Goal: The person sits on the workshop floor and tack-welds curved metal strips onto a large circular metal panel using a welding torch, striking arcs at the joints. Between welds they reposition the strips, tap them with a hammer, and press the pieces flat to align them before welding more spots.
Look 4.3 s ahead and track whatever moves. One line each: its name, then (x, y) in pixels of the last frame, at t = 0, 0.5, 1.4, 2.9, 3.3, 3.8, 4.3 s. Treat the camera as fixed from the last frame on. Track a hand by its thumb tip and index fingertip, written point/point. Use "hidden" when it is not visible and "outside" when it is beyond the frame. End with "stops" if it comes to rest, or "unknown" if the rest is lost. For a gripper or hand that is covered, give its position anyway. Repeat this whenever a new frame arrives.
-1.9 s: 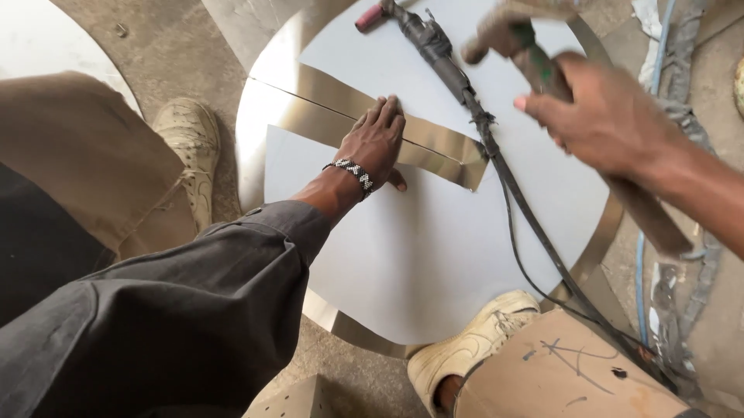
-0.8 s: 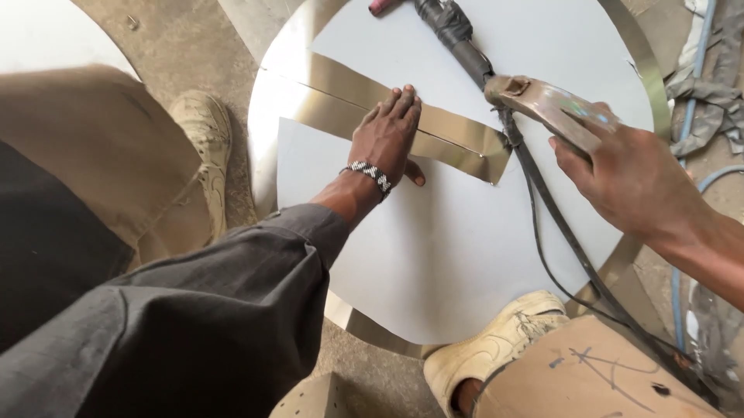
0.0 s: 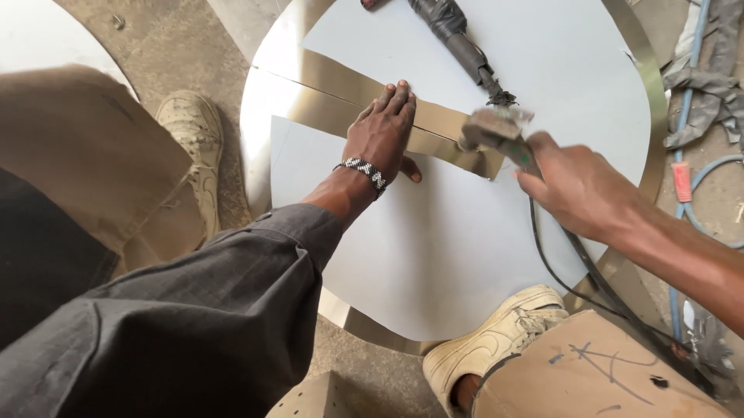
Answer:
claw hammer with green paint marks: (523, 157) (526, 137) (483, 122) (274, 71) (317, 25) (523, 113) (548, 162)
left hand: (419, 188)/(413, 98) (419, 187)/(411, 99) (412, 174)/(359, 110) (407, 175)/(371, 109) (402, 178)/(358, 101) (407, 77)/(394, 63) (426, 79)/(406, 61)
right hand: (525, 171)/(534, 158) (520, 152)/(537, 142) (478, 144)/(498, 134) (266, 77)/(292, 71) (300, 42)/(335, 48) (505, 120)/(538, 140) (541, 171)/(556, 165)

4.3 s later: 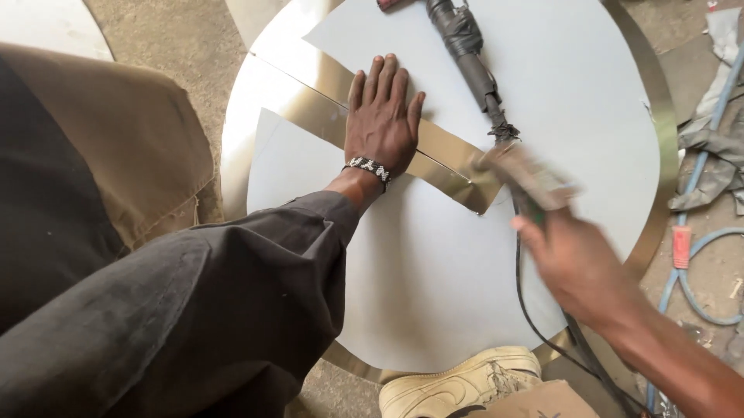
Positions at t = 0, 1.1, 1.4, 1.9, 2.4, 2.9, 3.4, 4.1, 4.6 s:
claw hammer with green paint marks: (535, 207) (520, 219) (565, 168) (555, 169) (551, 180) (545, 178) (551, 173) (555, 193) (524, 196)
left hand: (422, 94)/(406, 71) (427, 101)/(406, 58) (427, 102)/(406, 57) (427, 103)/(406, 58) (428, 105)/(407, 61) (431, 105)/(408, 60) stops
right hand: (525, 216)/(544, 211) (519, 227)/(541, 235) (535, 186)/(558, 184) (529, 182)/(536, 142) (523, 194)/(545, 193) (520, 184)/(534, 194) (521, 183)/(536, 181) (543, 207)/(566, 204) (517, 214)/(548, 212)

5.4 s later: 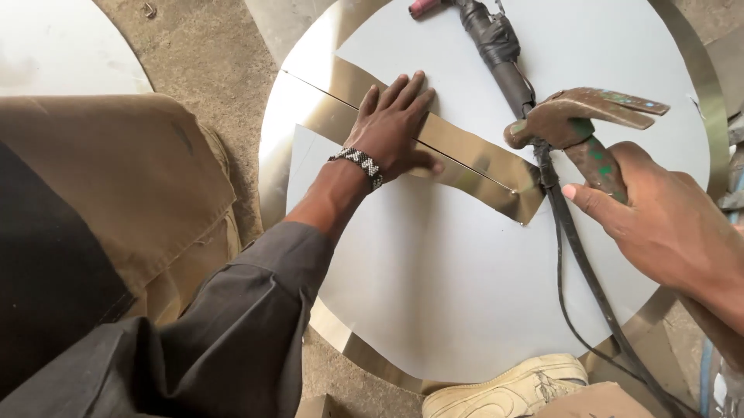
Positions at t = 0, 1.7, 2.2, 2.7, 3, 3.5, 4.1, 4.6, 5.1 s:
claw hammer with green paint marks: (602, 172) outside hidden hidden hidden hidden hidden hidden hidden
black welding torch with pink nozzle: (495, 42) (495, 42) (495, 42) (495, 42) (495, 42) (495, 17) outside outside (322, 1)
left hand: (443, 167)/(434, 92) (426, 173)/(415, 74) (407, 181)/(412, 142) (470, 176)/(439, 115) (451, 100)/(400, 73) (418, 42)/(376, 22) (422, 54)/(373, 23) (425, 56)/(369, 26) (431, 65)/(361, 30)
right hand: (576, 180)/(615, 200) outside unknown

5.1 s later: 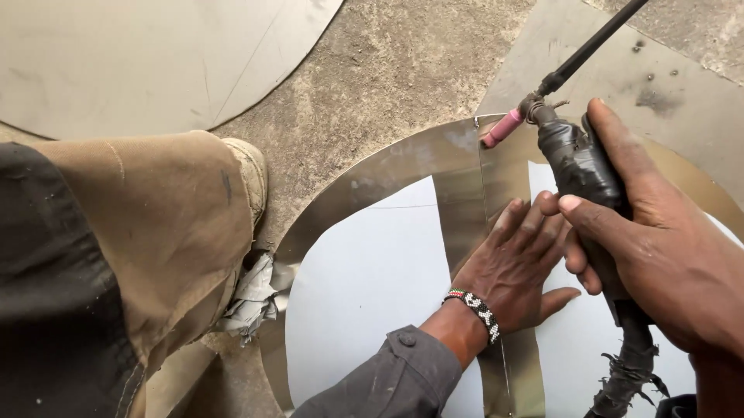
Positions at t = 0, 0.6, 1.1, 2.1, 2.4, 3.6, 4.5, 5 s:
black welding torch with pink nozzle: (584, 168) (557, 165) (543, 165) (548, 164) (584, 179) (632, 227) outside outside
left hand: (578, 297)/(572, 212) (576, 293)/(564, 220) (568, 283)/(559, 228) (566, 285)/(566, 238) (573, 292)/(571, 221) (576, 290)/(585, 221) (484, 313)/(530, 252) (481, 323)/(542, 262)
right hand: (572, 197)/(601, 106) (547, 195)/(562, 99) (533, 204)/(544, 104) (539, 205)/(559, 96) (563, 204)/(604, 125) (612, 256)/(688, 171) outside outside

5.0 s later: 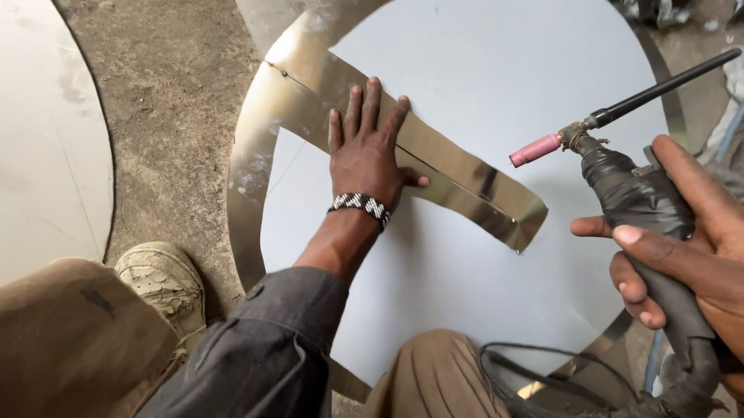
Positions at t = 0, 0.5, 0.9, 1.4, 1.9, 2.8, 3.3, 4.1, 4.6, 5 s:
claw hammer with green paint marks: hidden hidden hidden hidden outside (690, 362) (598, 261) (643, 247) (665, 254) (636, 255)
black welding torch with pink nozzle: (639, 200) outside (673, 250) (614, 107) (526, 92) stops
left hand: (424, 183)/(404, 95) (438, 200)/(430, 119) (451, 205)/(451, 115) (464, 196)/(453, 122) (558, 203)/(556, 137) (526, 222)/(509, 183) (459, 189)/(459, 147) (460, 195)/(458, 154) (460, 196)/(459, 159) (460, 195)/(457, 164)
right hand: (631, 230)/(672, 129) (725, 335)/outside (638, 262)/(653, 218) (595, 118)/(599, 108) outside (675, 310)/(668, 292) (572, 253)/(578, 228) (611, 237)/(604, 233) (633, 243)/(631, 175) (613, 255)/(613, 282)

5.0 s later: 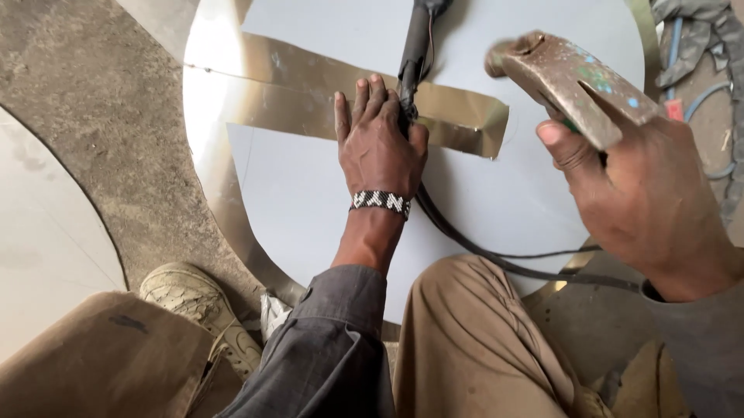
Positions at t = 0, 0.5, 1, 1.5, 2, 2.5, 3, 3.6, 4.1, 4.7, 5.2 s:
claw hammer with green paint marks: (579, 125) (560, 120) (564, 162) (550, 262) (553, 227) (556, 194) stops
black welding torch with pink nozzle: (425, 12) (425, 12) (425, 12) (425, 12) outside (563, 25) (537, 40) (426, 42) (403, 54) (418, 44) (408, 2)
left hand: (410, 131)/(398, 101) (409, 130)/(399, 99) (411, 127)/(399, 91) (409, 118)/(393, 95) (387, 144)/(370, 60) (388, 153)/(364, 51) (368, 154)/(367, 58) (368, 146)/(346, 81) (367, 145)/(350, 79) (376, 137)/(344, 70) (371, 142)/(350, 96)
right hand: (541, 134)/(560, 160) (521, 132)/(505, 68) (543, 151)/(555, 134) (554, 118)/(573, 99) outside (545, 69)/(537, 70) (567, 89)/outside (475, 70)/outside (454, 79)/(370, 13) (474, 77)/outside (454, 46)/outside

